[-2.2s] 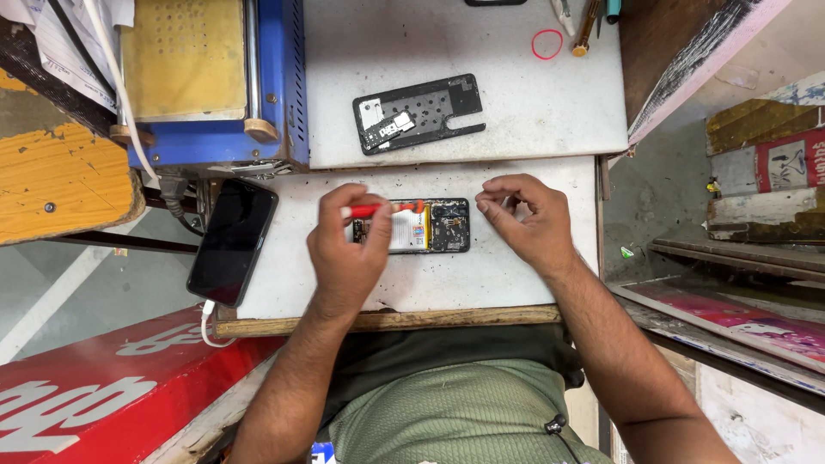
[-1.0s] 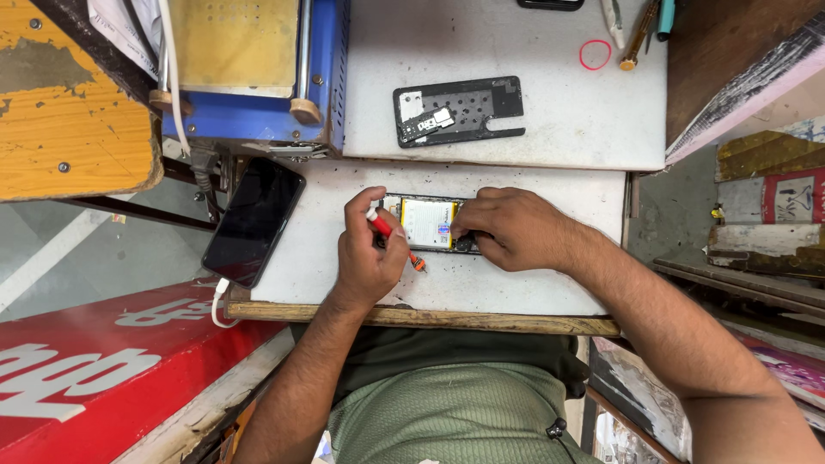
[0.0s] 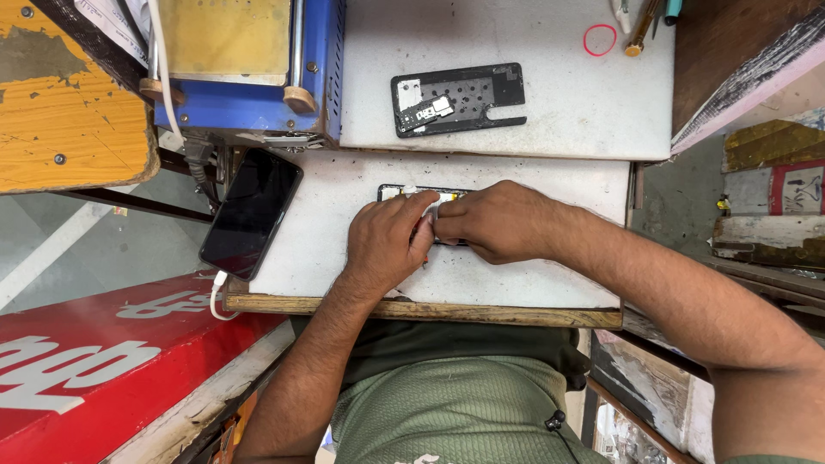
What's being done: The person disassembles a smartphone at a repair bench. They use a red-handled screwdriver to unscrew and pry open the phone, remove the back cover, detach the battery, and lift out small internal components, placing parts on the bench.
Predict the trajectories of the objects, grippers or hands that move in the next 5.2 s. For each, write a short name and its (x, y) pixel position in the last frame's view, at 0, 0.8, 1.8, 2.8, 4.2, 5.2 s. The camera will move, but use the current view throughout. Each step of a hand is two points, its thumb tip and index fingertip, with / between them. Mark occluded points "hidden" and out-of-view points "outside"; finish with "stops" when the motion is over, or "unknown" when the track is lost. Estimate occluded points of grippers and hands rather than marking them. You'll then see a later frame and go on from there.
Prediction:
left hand: (427, 221)/(431, 195) (429, 219)/(432, 197) (464, 240)/(447, 229) (456, 241)/(446, 225) (484, 225)/(503, 203) (507, 212)/(524, 180)
right hand: (465, 239)/(447, 236) (470, 243)/(475, 194) (469, 245)/(486, 188) (497, 206)/(473, 181) (485, 203)/(471, 177) (499, 212)/(470, 169)

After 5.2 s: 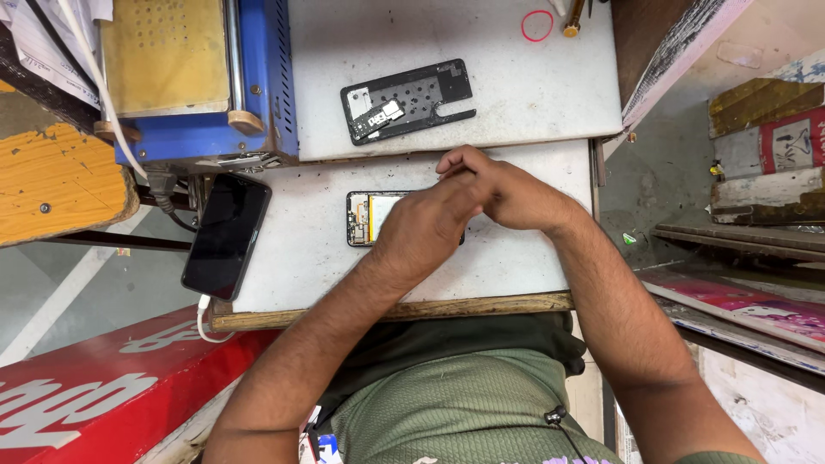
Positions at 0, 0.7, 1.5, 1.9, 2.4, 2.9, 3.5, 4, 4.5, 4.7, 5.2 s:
red-handled screwdriver: hidden hidden (434, 185) (408, 184) (344, 198) (354, 219) (383, 227) (386, 226) (384, 226) (388, 226) (410, 208)
left hand: (479, 204)/(490, 170) (468, 207)/(494, 180) (460, 189)/(436, 159) (419, 177)/(391, 156) (347, 188)/(313, 173) (355, 206)/(319, 175) (387, 218)/(365, 179) (388, 218)/(366, 178) (386, 218)/(365, 177) (393, 217)/(402, 195) (447, 233)/(431, 231)
right hand: (476, 205)/(440, 167) (471, 199)/(439, 177) (479, 195)/(457, 166) (452, 206)/(451, 177) (453, 123)/(458, 97) (443, 202)/(428, 182) (434, 213)/(425, 202) (446, 208)/(434, 192) (450, 201)/(442, 188) (443, 196)/(437, 183) (447, 188)/(442, 178)

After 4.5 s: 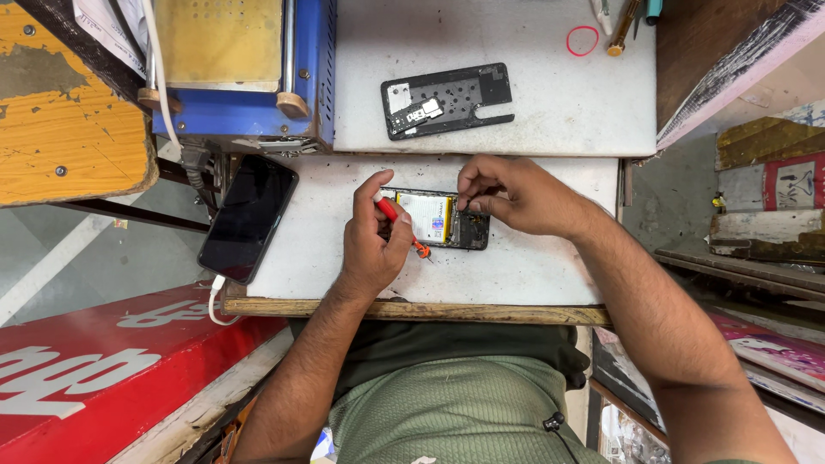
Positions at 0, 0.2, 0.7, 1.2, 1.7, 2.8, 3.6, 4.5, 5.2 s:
red-handled screwdriver: (401, 224) (404, 225) (427, 209) (428, 224) (427, 227) (424, 222) (406, 232) (390, 101) (353, 207)
small black camera bracket: (480, 224) (480, 224) (480, 224) (480, 224) (479, 221) (476, 190) (484, 138) (481, 116) (481, 116)
black and silver motherboard cover plate: (465, 228) (465, 228) (465, 228) (465, 228) (465, 228) (465, 228) (417, 234) (417, 79) (413, 93)
left hand: (403, 216)/(388, 174) (411, 217)/(422, 195) (463, 238)/(446, 234) (466, 248)/(450, 245) (464, 255)/(448, 245) (458, 249)/(446, 243) (432, 229)/(432, 231) (426, 99)/(415, 85) (387, 225)/(377, 191)
right hand: (470, 206)/(464, 192) (464, 200)/(458, 187) (468, 193)/(464, 182) (465, 196)/(459, 185) (491, 227)/(476, 200) (490, 209)/(488, 194) (498, 163)/(498, 153) (486, 226)/(486, 201) (492, 232)/(500, 199)

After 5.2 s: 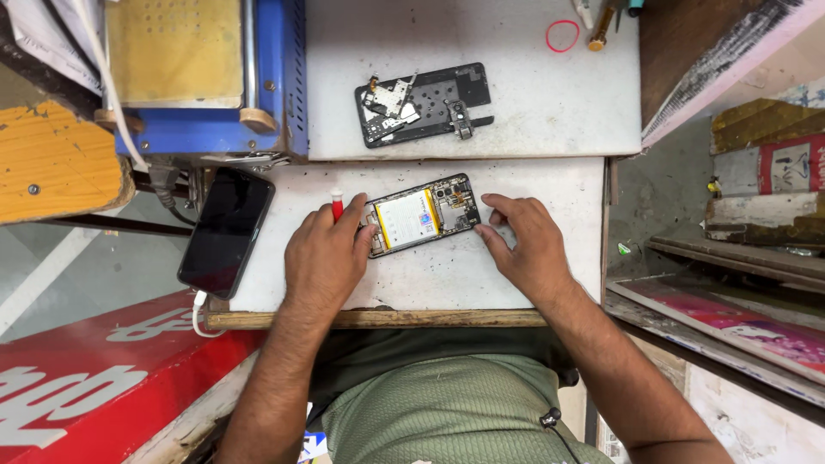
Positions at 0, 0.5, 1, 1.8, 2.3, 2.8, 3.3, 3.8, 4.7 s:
opened smartphone with exposed battery: (419, 215) (426, 230) (426, 229) (427, 242) (493, 209) (509, 212) (475, 218) (491, 229) (450, 201)
red-handled screwdriver: (338, 213) (369, 229) (340, 219) (355, 226) (359, 210) (325, 201) (316, 210) stops
left hand: (374, 229)/(362, 195) (392, 256)/(386, 231) (362, 239)/(362, 211) (406, 276)/(407, 249) (382, 232)/(365, 198) (322, 214)/(315, 191) (259, 188)/(238, 176) (260, 170)/(233, 153) (303, 142)/(297, 129)
right hand: (481, 232)/(487, 198) (470, 224)/(465, 191) (453, 273)/(441, 246) (448, 311)/(424, 265) (458, 220)/(486, 159) (471, 225)/(512, 167) (445, 223)/(476, 178) (451, 234)/(490, 185) (435, 219)/(443, 158)

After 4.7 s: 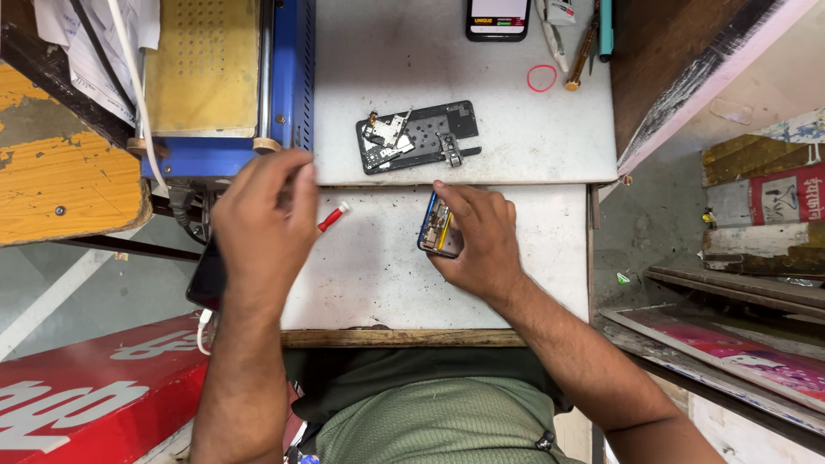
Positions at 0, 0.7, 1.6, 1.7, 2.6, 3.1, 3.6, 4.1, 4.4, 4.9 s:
opened smartphone with exposed battery: (445, 226) (442, 226) (457, 228) (455, 229) (454, 237) (453, 237) (456, 235) (460, 229) (462, 234) (453, 235)
thin metal pin tool: hidden hidden hidden hidden (406, 255) (410, 256) (412, 260) (425, 244) (421, 249) hidden
left hand: (308, 168)/(303, 157) (347, 90)/(343, 75) (278, 209)/(248, 189) (282, 199)/(240, 180) (419, 256)/(418, 237) (422, 258)/(421, 235) (424, 256)/(420, 235) (428, 248)/(423, 229) (430, 253)/(430, 236) (393, 242)/(398, 233)
right hand: (431, 243)/(437, 185) (424, 254)/(432, 185) (423, 253)/(450, 189) (426, 255)/(451, 193) (423, 252)/(451, 200) (423, 251)/(450, 203) (427, 248)/(453, 202) (439, 241)/(462, 197) (436, 239)/(463, 199) (418, 276)/(443, 200)

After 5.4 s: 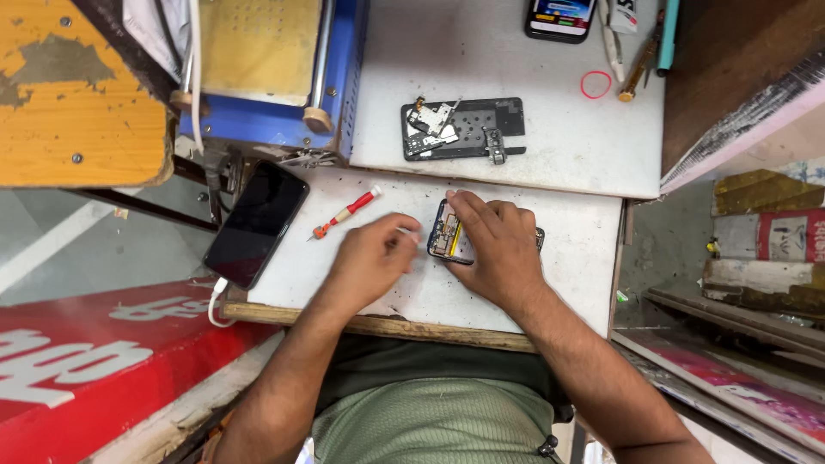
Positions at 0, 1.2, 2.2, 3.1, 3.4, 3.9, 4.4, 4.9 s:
left hand: (414, 241)/(418, 230) (418, 235)/(418, 245) (405, 237)/(414, 231) (417, 254)/(417, 242) (420, 261)/(421, 246) (423, 263)/(429, 250) (427, 253)/(424, 245) (433, 268)/(446, 205)
right hand: (450, 261)/(452, 193) (440, 267)/(438, 199) (435, 269)/(440, 200) (498, 209)/(493, 195) (582, 191)/(553, 183) (600, 187)/(568, 179) (582, 186)/(545, 184) (572, 189)/(535, 187)

